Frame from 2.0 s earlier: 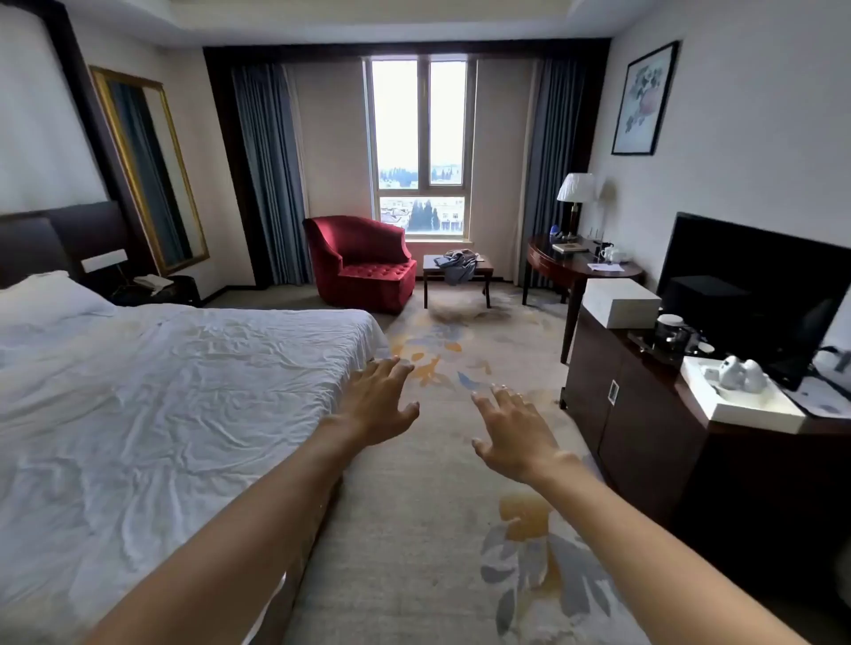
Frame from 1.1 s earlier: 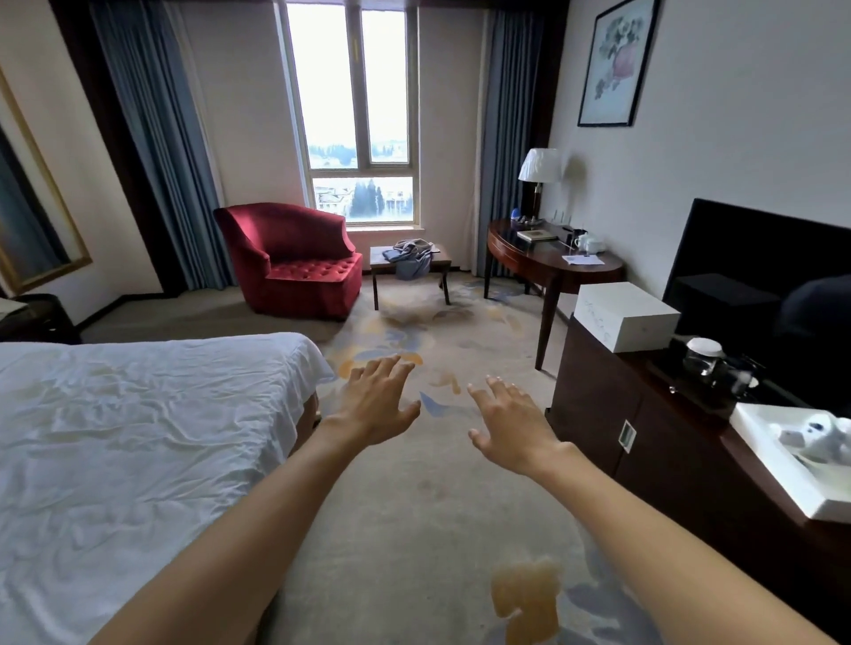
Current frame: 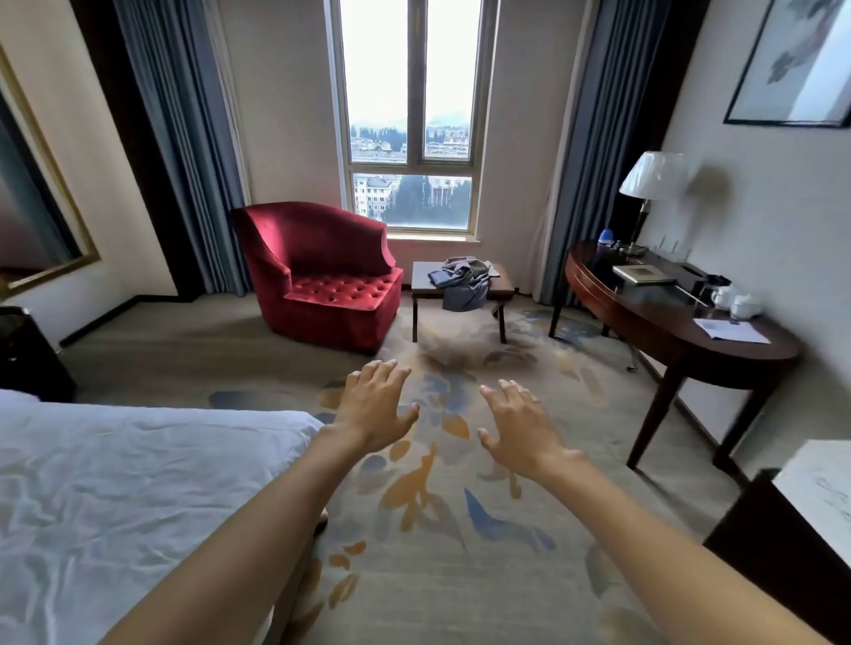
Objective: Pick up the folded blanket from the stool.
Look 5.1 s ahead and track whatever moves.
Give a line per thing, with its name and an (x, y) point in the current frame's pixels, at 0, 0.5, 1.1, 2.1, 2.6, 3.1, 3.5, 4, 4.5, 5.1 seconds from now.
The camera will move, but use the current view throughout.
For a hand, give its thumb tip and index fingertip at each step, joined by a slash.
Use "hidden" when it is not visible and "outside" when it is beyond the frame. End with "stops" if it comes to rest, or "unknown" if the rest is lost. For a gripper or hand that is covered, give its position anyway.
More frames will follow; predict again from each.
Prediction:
left hand: (416, 403)/(406, 363) (435, 299)/(429, 277) (437, 250)/(433, 237) (475, 213)/(473, 205) (469, 206)/(466, 201) (467, 216)/(464, 212) (467, 233)/(462, 230) (466, 263)/(458, 255) (464, 276)/(458, 268) (459, 274)/(456, 269)
right hand: (477, 427)/(482, 381) (470, 316)/(476, 291) (464, 263)/(468, 247) (489, 222)/(490, 214) (481, 212)/(482, 206) (480, 220)/(483, 216) (476, 236)/(476, 234) (465, 257)/(466, 254) (466, 272)/(465, 265) (467, 271)/(466, 268)

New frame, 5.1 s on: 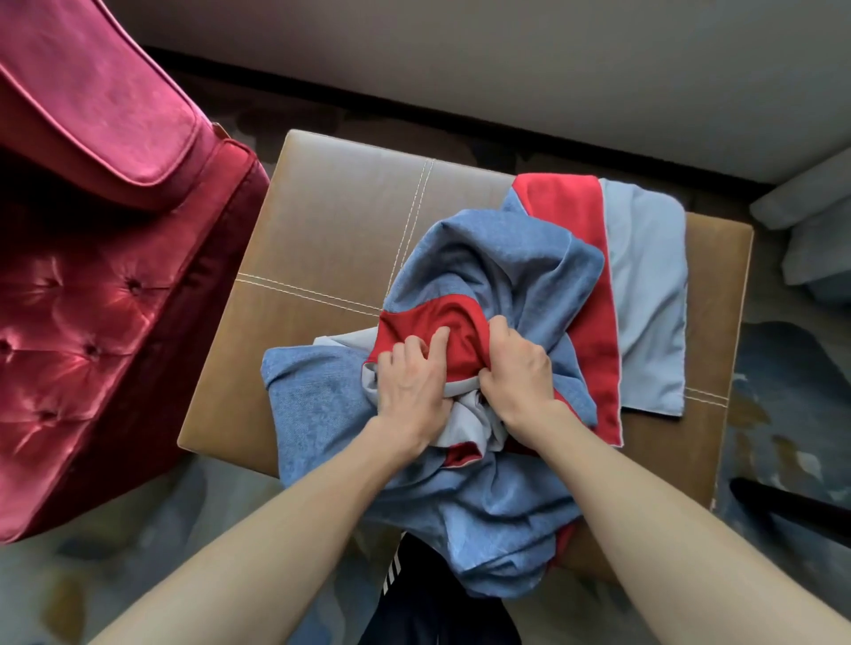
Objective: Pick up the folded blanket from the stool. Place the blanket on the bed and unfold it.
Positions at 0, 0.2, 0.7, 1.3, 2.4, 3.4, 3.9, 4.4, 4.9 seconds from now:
blue, red and grey blanket: (472, 379) (470, 379) (470, 387) (437, 361) hidden hidden hidden hidden hidden
left hand: (439, 384)/(438, 322) (447, 394)/(427, 310) (424, 389)/(444, 323) (354, 335)/(386, 213) unknown
right hand: (495, 364)/(494, 336) (495, 365)/(494, 338) (488, 379)/(491, 357) (489, 301)/(475, 257) unknown

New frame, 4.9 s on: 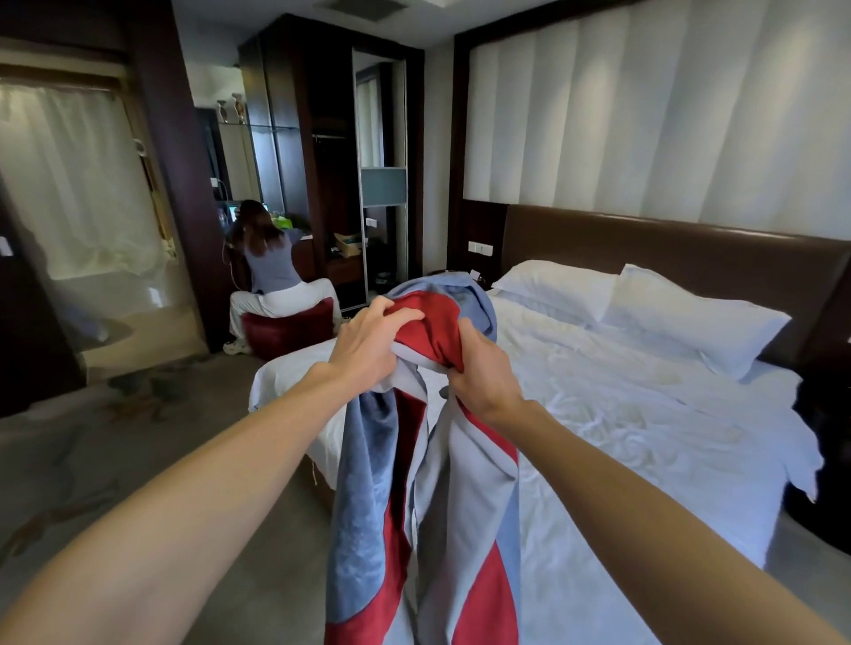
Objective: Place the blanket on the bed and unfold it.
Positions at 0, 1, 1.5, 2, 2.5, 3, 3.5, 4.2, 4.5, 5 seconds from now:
blue, red and grey blanket: (423, 452) (401, 309) (436, 334) (453, 354) (454, 384) (457, 418) (453, 431) (440, 438) stops
left hand: (383, 342)/(419, 307) (390, 258)/(409, 240) (432, 285)/(448, 272) (446, 311)/(461, 303) (454, 338)/(469, 334) (459, 378)/(471, 370) (456, 390)/(466, 382) (431, 393)/(441, 382) (410, 404)/(419, 393) (389, 426)/(396, 412)
right hand: (462, 372)/(456, 345) (421, 270)/(417, 255) (458, 296)/(459, 283) (469, 320)/(475, 296) (473, 352)/(482, 333) (478, 382)/(488, 367) (471, 402)/(480, 391) (454, 412)/(459, 403) (432, 409)/(434, 403) (402, 419)/(413, 407)

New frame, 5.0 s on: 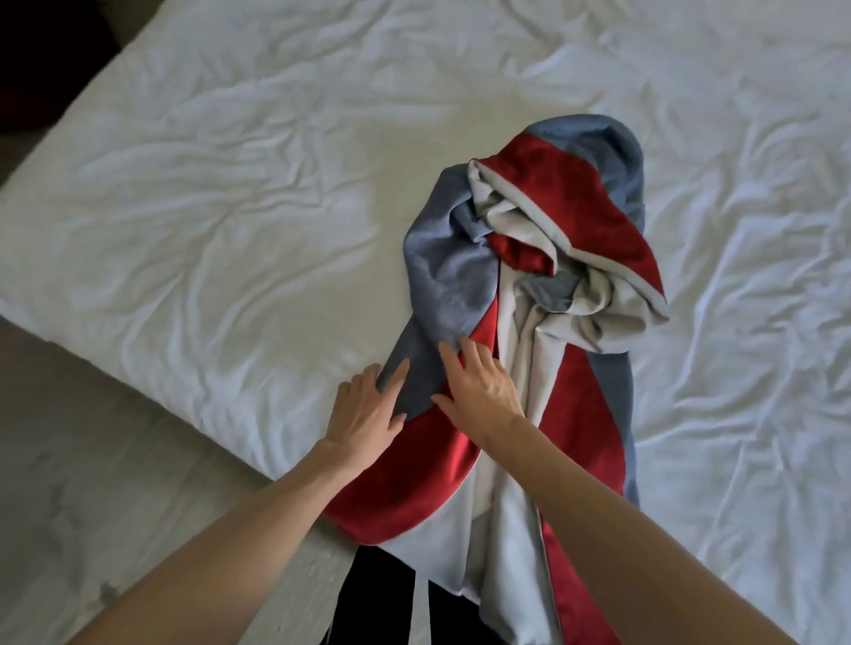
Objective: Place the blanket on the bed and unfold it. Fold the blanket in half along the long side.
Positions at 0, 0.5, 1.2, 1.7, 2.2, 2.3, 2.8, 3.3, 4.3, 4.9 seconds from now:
blue, red and grey blanket: (512, 366) (511, 363) (467, 341) (453, 318) (448, 293) (440, 284) (386, 222) (356, 175) (348, 174) (306, 153)
left hand: (405, 414)/(401, 360) (371, 404)/(386, 365) (281, 299)/(289, 256) (277, 292)/(266, 277) (241, 301)/(214, 312) (219, 279)/(198, 291) (101, 148)/(78, 165) (52, 15)/(42, 33) (142, 88)/(138, 85) (97, 85)/(95, 102)
right hand: (437, 401)/(447, 347) (457, 378)/(445, 368) (360, 302)/(348, 270) (299, 260)/(299, 260) (294, 239)/(292, 242) (288, 225)/(285, 229) (190, 139)/(207, 151) (151, 47)/(168, 63) (208, 136)/(210, 134) (126, 55)/(149, 77)

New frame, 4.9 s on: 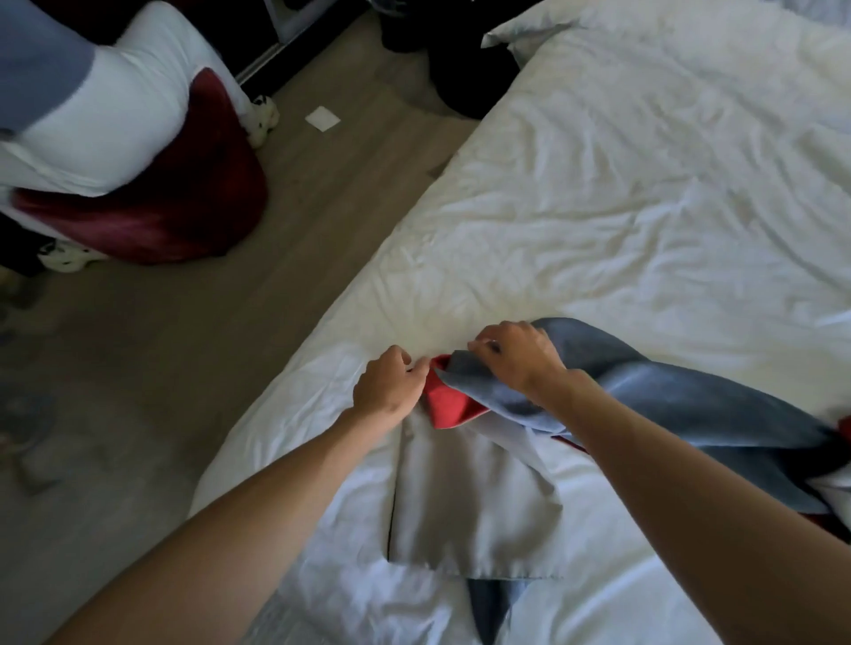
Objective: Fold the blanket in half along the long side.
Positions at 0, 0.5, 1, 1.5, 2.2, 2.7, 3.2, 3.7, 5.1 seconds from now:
blue, red and grey blanket: (618, 419) (569, 405) (571, 396) (487, 365) (519, 370) (511, 367) (576, 390) (558, 369) (540, 391)
left hand: (426, 358)/(409, 367) (430, 354)/(395, 375) (417, 356)/(411, 350) (363, 246)/(363, 233) (326, 380)/(328, 372) (327, 383)/(327, 394) (411, 346)/(398, 351) (333, 313)/(332, 315) (366, 367)/(353, 370)
right hand: (474, 339)/(478, 351) (438, 358)/(439, 345) (447, 341)/(436, 347) (447, 237)/(423, 239) (373, 376)/(366, 361) (415, 331)/(426, 338) (451, 351)/(459, 356) (477, 321)/(484, 334) (415, 369)/(424, 383)

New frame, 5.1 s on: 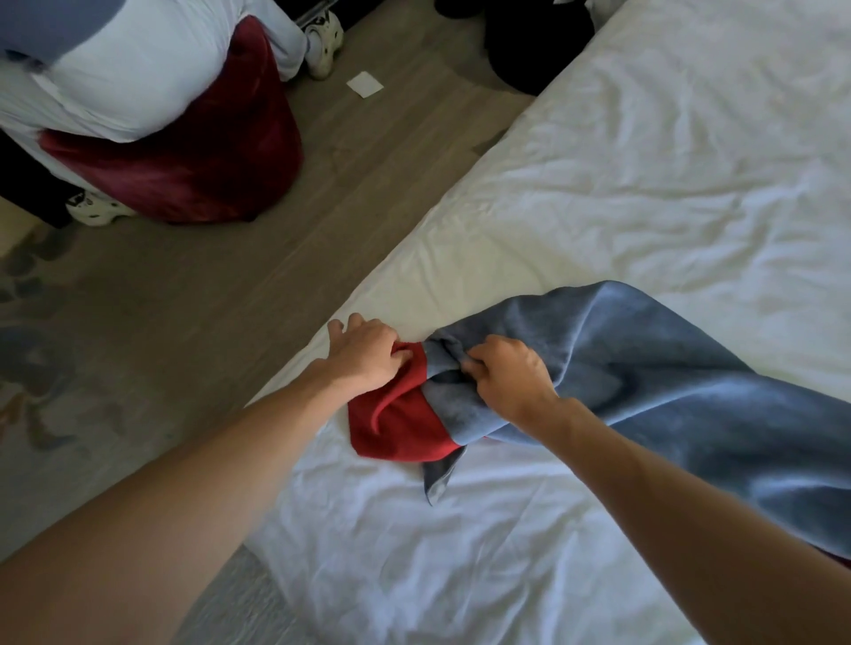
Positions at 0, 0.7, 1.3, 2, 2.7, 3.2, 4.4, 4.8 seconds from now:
blue, red and grey blanket: (625, 399) (578, 340) (553, 364) (516, 353) (456, 328) (499, 339) (669, 408) (686, 450)
left hand: (407, 348)/(391, 351) (277, 241)/(268, 248) (303, 377)/(294, 367) (350, 315)/(344, 321) (316, 296)/(296, 281) (391, 306)/(389, 280) (593, 475)/(606, 467) (595, 522)/(615, 539)
right hand: (468, 357)/(477, 374) (477, 256)/(483, 284) (458, 318)/(475, 348) (427, 271)/(444, 282) (394, 238)/(410, 213) (468, 261)/(477, 253) (684, 510)/(671, 491) (716, 596)/(692, 563)

